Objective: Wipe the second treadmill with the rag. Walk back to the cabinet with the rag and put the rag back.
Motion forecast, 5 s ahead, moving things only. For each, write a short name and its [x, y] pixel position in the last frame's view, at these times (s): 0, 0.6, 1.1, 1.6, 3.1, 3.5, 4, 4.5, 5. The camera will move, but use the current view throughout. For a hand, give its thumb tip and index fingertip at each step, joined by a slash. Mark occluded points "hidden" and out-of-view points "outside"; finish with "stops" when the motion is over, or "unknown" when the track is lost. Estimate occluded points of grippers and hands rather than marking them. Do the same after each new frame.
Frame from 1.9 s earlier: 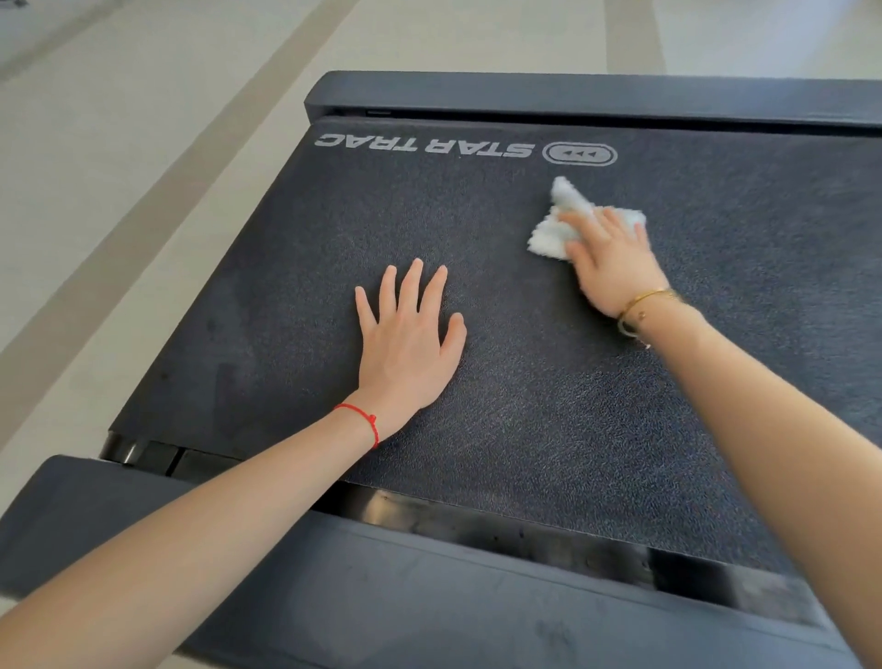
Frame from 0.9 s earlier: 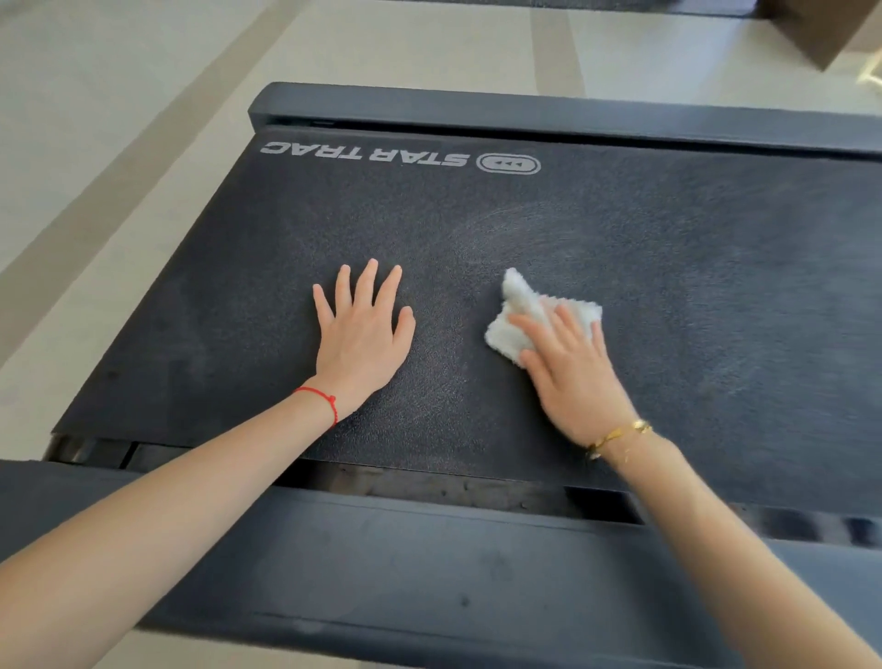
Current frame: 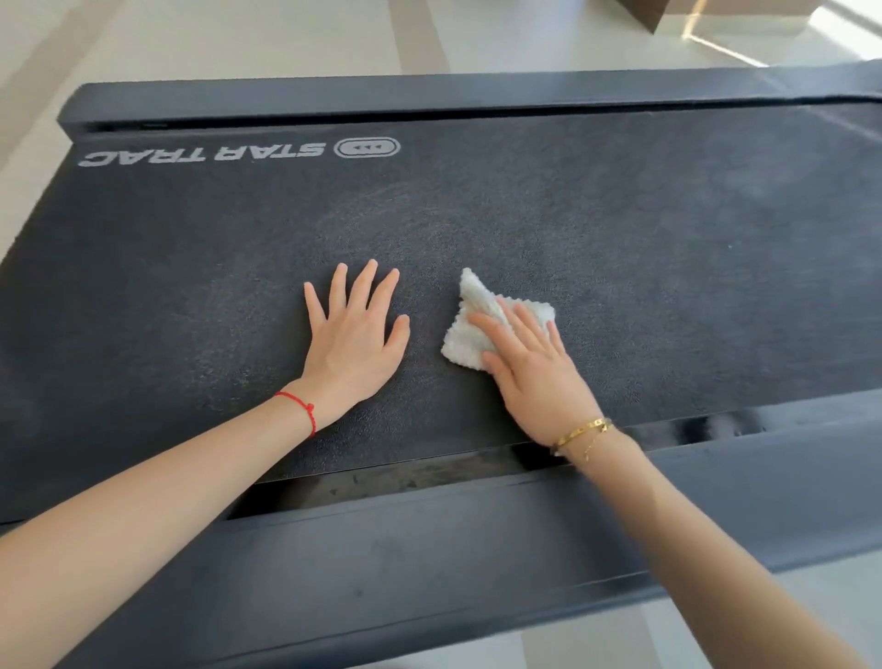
gray and white striped rag: [493, 324] [424, 217] [443, 204] [530, 263] [312, 405] [269, 402] outside hidden hidden
left hand: [400, 314]/[390, 268] [401, 316]/[388, 270] [403, 313]/[389, 270] [401, 316]/[389, 273] [214, 430]/[197, 386] [177, 432]/[174, 389] outside unknown
right hand: [492, 349]/[475, 309] [417, 236]/[403, 212] [439, 221]/[426, 200] [520, 284]/[511, 258] [339, 404]/[359, 389] [294, 394]/[305, 379] [8, 298]/[39, 260] unknown

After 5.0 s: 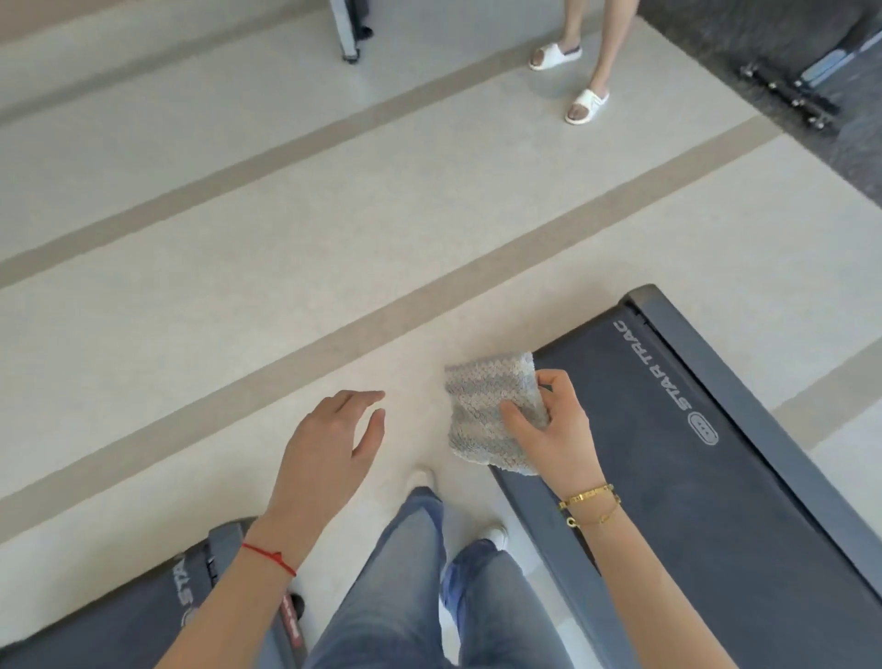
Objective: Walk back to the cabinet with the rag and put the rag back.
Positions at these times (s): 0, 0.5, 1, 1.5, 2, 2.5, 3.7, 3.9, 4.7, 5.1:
gray and white striped rag: [495, 412] [217, 357] outside outside outside outside outside outside outside outside
left hand: [375, 417]/[381, 400] [46, 417]/[61, 400] outside outside outside outside outside outside outside outside
right hand: [503, 404]/[522, 389] [216, 345]/[232, 321] outside outside outside outside outside outside outside outside

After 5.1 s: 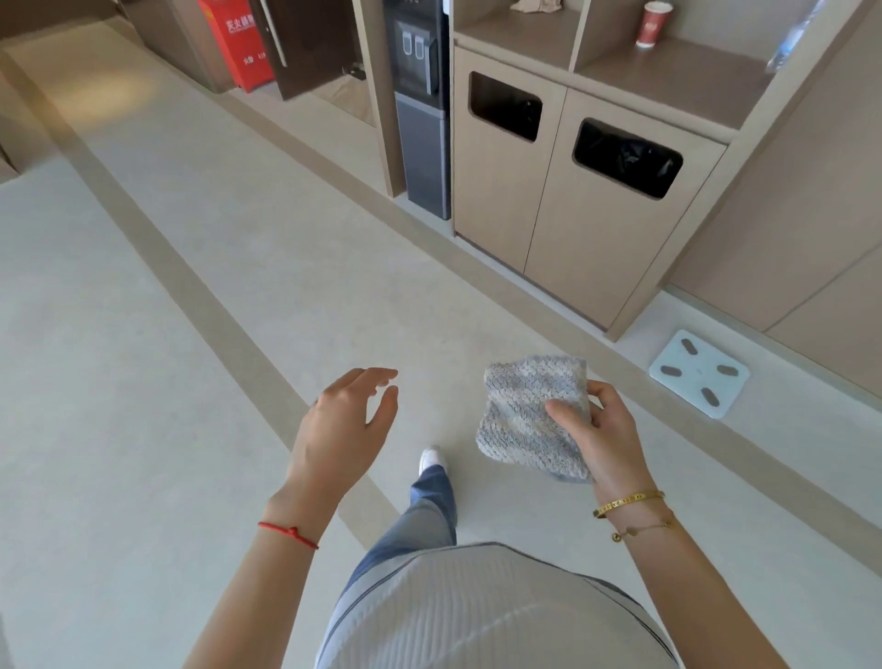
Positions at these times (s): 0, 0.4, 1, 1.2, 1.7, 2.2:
gray and white striped rag: [535, 417] [520, 227] [608, 106] [645, 64] [670, 67] [671, 90]
left hand: [388, 387]/[393, 372] [414, 185]/[420, 181] [532, 69]/[536, 69] [571, 38]/[575, 37] [620, 40]/[628, 41] [632, 63]/[637, 66]
right hand: [546, 399]/[562, 388] [530, 213]/[547, 208] [618, 98]/[632, 94] [655, 54]/[668, 54] [678, 56]/[692, 62] [681, 85]/[702, 88]

